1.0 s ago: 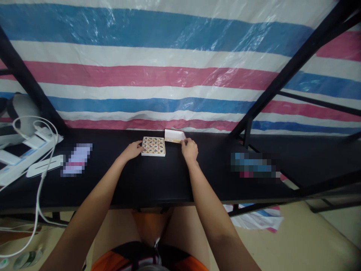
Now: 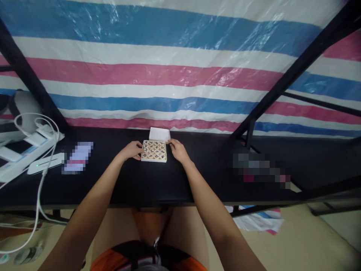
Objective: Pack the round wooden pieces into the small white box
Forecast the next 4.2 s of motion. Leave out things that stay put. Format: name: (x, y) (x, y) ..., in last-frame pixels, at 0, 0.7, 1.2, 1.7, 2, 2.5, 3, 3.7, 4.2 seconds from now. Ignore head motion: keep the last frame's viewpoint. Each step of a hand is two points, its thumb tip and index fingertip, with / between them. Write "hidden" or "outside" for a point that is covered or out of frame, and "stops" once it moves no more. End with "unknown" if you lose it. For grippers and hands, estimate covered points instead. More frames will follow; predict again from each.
round wooden piece: hidden hidden hidden (163, 153) (163, 153) (171, 142) (167, 141) stops
round wooden piece: hidden hidden hidden hidden hidden hidden (163, 149) (163, 149) (172, 144)
left hand: (146, 152)/(144, 148) (147, 148)/(143, 142) (147, 146)/(142, 140) (145, 147)/(145, 142) stops
right hand: (172, 145)/(167, 141) (170, 147)/(162, 139) (172, 141)/(165, 138) (162, 153)/(162, 150) (163, 154)/(161, 149) (173, 145)/(171, 143) (168, 144)/(167, 138) (164, 149)/(162, 146) (173, 146)/(173, 144)

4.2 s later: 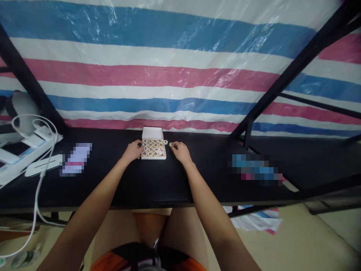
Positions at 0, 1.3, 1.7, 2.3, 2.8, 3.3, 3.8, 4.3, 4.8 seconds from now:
round wooden piece: hidden hidden (162, 147) (168, 142) (177, 143) (176, 142) (174, 141) (171, 141) (170, 141)
right hand: (172, 146)/(171, 145) (164, 148)/(163, 148) (161, 150)/(160, 145) (169, 145)/(168, 143) (179, 145)/(178, 144) (177, 146)/(177, 142) (174, 145)/(173, 141) (172, 146)/(170, 141) (166, 145)/(165, 142)

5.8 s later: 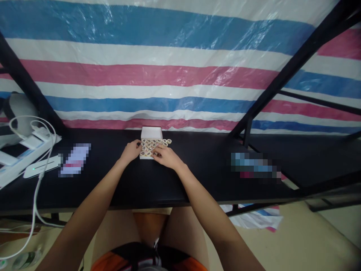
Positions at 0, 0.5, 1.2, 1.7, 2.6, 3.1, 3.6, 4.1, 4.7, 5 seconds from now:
round wooden piece: (155, 154) (168, 143) stops
round wooden piece: hidden hidden hidden (157, 150) (176, 140) (174, 140) stops
round wooden piece: hidden hidden hidden hidden hidden hidden hidden (158, 147) (177, 144) (175, 144)
right hand: (153, 156)/(152, 154) (170, 143)/(168, 143) (171, 146)/(167, 145) (156, 153)/(156, 152) (180, 145)/(175, 141) (174, 143)/(171, 139) (156, 150)/(152, 145) (159, 148)/(157, 146) (178, 146)/(177, 144) (178, 146)/(175, 144)

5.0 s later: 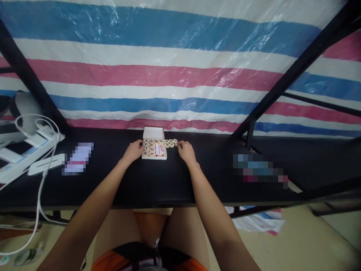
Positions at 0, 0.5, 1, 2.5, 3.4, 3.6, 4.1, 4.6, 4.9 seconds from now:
round wooden piece: hidden hidden (162, 144) hidden (168, 148) stops
round wooden piece: hidden hidden hidden (157, 144) (174, 148) stops
round wooden piece: hidden hidden hidden hidden hidden hidden hidden (155, 152) (173, 145)
right hand: (180, 146)/(177, 144) (161, 146)/(160, 140) (162, 147)/(159, 143) (157, 149)/(155, 144) (173, 150)/(173, 148) (172, 150)/(173, 148) (157, 150)/(157, 146) (154, 153)/(154, 150) (174, 146)/(174, 143)

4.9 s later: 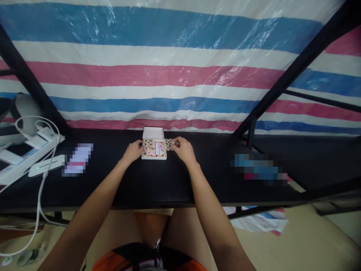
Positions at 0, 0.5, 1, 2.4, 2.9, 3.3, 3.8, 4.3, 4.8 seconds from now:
round wooden piece: hidden hidden (148, 152) (169, 152) stops
round wooden piece: hidden hidden hidden hidden hidden hidden hidden (145, 153) (170, 147)
right hand: (173, 146)/(173, 143) (177, 148)/(177, 148) (145, 156)/(144, 153) (169, 153)/(169, 152) (170, 144)/(168, 146) (171, 147)/(167, 147) (168, 148)/(166, 150) (140, 162)/(140, 158) (169, 149)/(166, 142)

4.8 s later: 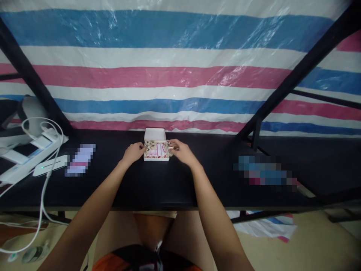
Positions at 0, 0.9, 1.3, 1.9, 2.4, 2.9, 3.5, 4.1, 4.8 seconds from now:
round wooden piece: hidden hidden (159, 152) (171, 149) (180, 154) stops
left hand: (147, 148)/(144, 150) (149, 151)/(144, 150) (153, 155)/(151, 151) (150, 147)/(150, 145) (148, 149)/(148, 145) (151, 150)/(150, 146) (154, 150)/(156, 145) (146, 149)/(146, 143) (145, 148)/(146, 144)
right hand: (170, 150)/(167, 143) (175, 144)/(178, 147) (160, 154)/(157, 151) (172, 150)/(174, 148) (179, 157)/(182, 156) (177, 147)/(180, 151) (169, 153)/(172, 152) (173, 149)/(178, 155) (149, 156)/(149, 149)

